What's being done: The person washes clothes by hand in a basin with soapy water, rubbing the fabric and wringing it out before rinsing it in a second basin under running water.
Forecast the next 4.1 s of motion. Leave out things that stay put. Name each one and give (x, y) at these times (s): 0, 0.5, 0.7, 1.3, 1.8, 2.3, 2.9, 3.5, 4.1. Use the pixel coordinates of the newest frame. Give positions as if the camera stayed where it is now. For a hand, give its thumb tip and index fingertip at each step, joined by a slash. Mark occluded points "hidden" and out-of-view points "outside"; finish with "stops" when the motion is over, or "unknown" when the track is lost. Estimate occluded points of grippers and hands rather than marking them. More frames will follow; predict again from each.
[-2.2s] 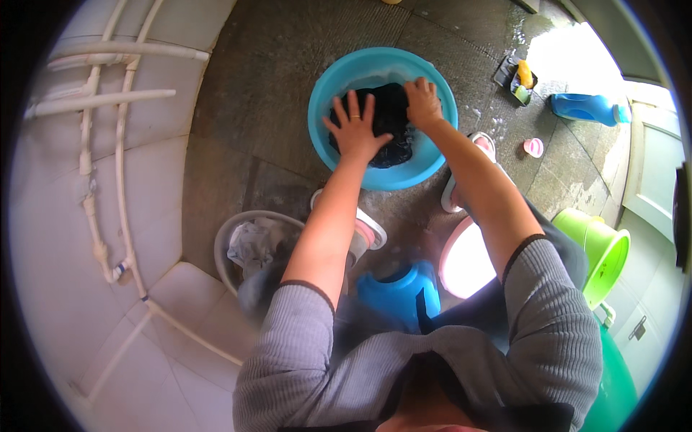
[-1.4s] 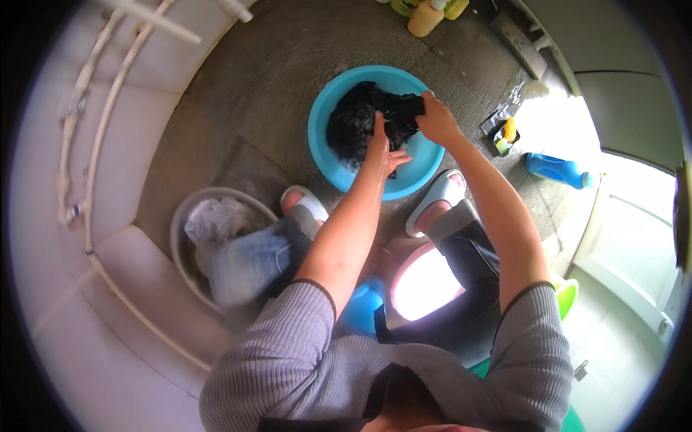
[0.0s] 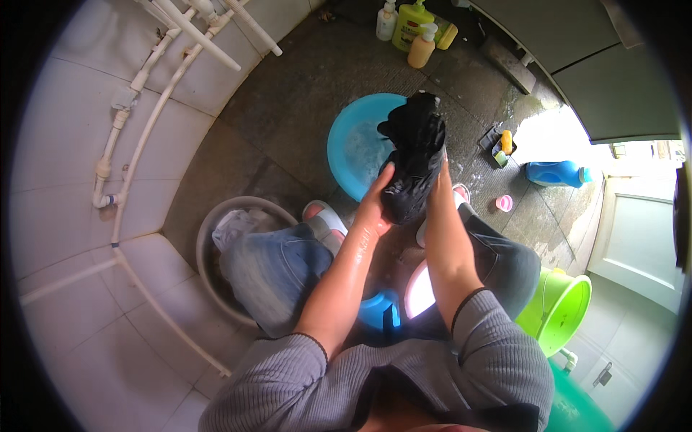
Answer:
black garment: (413, 154) (395, 155) (376, 138) (403, 156) (394, 154) (400, 166) (396, 148) (414, 147) (395, 143)
left hand: (393, 171)/(394, 167) (408, 182)/(385, 139) (372, 147)/(376, 132) (373, 177)/(395, 162) (415, 190)/(381, 160) (380, 162)/(405, 156) (356, 159)/(395, 147) (403, 189)/(409, 146) (374, 149)/(381, 145)
right hand: (400, 127)/(405, 118) (389, 130)/(398, 121) (428, 110)/(417, 115) (436, 119)/(416, 110) (379, 129)/(391, 122) (379, 122)/(373, 97) (452, 128)/(400, 103) (422, 86)/(409, 92) (425, 122)/(413, 126)

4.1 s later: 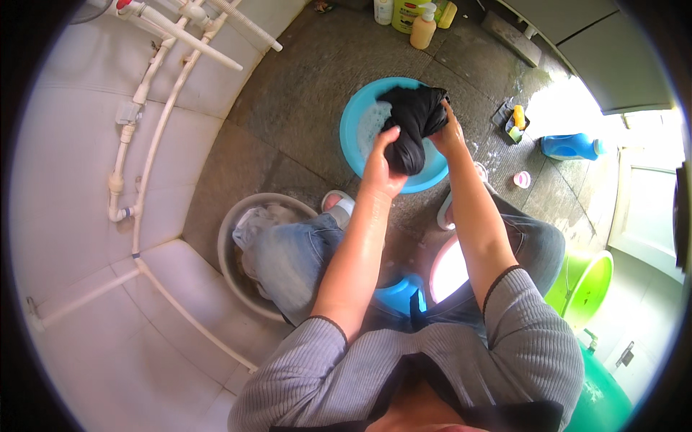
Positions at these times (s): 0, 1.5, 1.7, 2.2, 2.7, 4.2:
black garment: (412, 124) (235, 116) (238, 120) (260, 105) (259, 112) (319, 111)
light blue plastic basin: (398, 135) (334, 74) (326, 91) (309, 94) stops
left hand: (392, 132)/(398, 127) (203, 128)/(215, 114) (214, 119)/(227, 109) (236, 109)/(248, 97) (241, 110)/(254, 97) (306, 130)/(297, 116)
right hand: (440, 102)/(429, 106) (377, 85)/(378, 87) (354, 74)/(374, 66) outside outside (341, 118)/(336, 96)

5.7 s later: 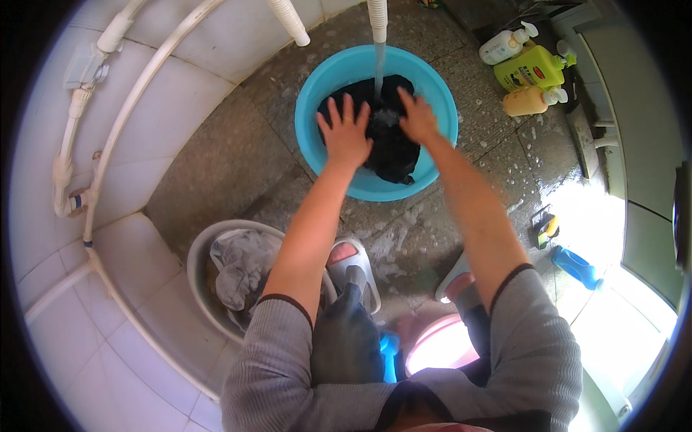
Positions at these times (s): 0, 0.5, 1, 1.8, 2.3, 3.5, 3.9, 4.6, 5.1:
black garment: (377, 127) (361, 134) (377, 132) (376, 125) (370, 136) (461, 72) (371, 126) (373, 129) (432, 80)
left hand: (362, 139)/(361, 109) (355, 147)/(357, 136) (369, 152)/(365, 133) (344, 135)/(329, 111) (362, 138)/(358, 116) (367, 97)/(354, 62) (332, 125)/(341, 108) (364, 157)/(368, 129) (380, 159)/(372, 97)
right hand: (399, 120)/(399, 92) (383, 142)/(380, 129) (403, 132)/(397, 119) (419, 84)/(419, 56) (391, 133)/(391, 112) unknown

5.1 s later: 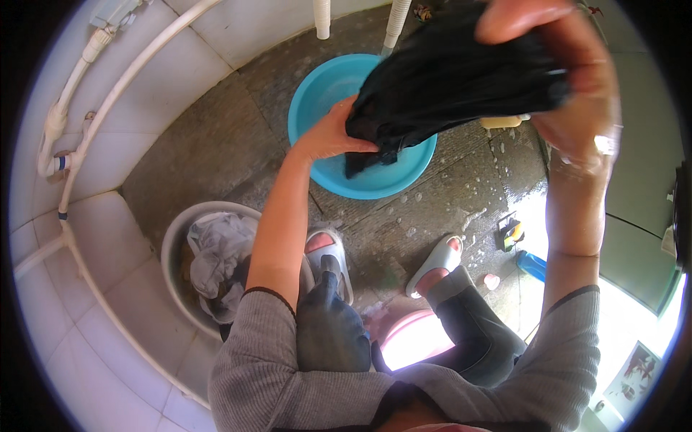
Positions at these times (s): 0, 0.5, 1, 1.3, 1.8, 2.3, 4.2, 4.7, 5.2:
black garment: (443, 84) (362, 123) (355, 139) (352, 129) (445, 96) (357, 139) (353, 141) (401, 123) (370, 136)
left hand: (378, 150)/(376, 95) (330, 120)/(324, 103) (353, 138)/(358, 118) (354, 146)/(354, 125) (403, 123)/(390, 91) (366, 155)/(368, 121) (369, 158)/(364, 124) (362, 157)/(348, 116) (355, 166)/(353, 133)
right hand: (507, 88)/(491, 22) (432, 117)/(427, 87) (376, 135)/(373, 111) (398, 120)/(390, 104) (517, 92)/(515, 48) (383, 152)/(380, 123) (396, 142)/(392, 129) (452, 112)/(447, 73) (398, 153)/(389, 133)

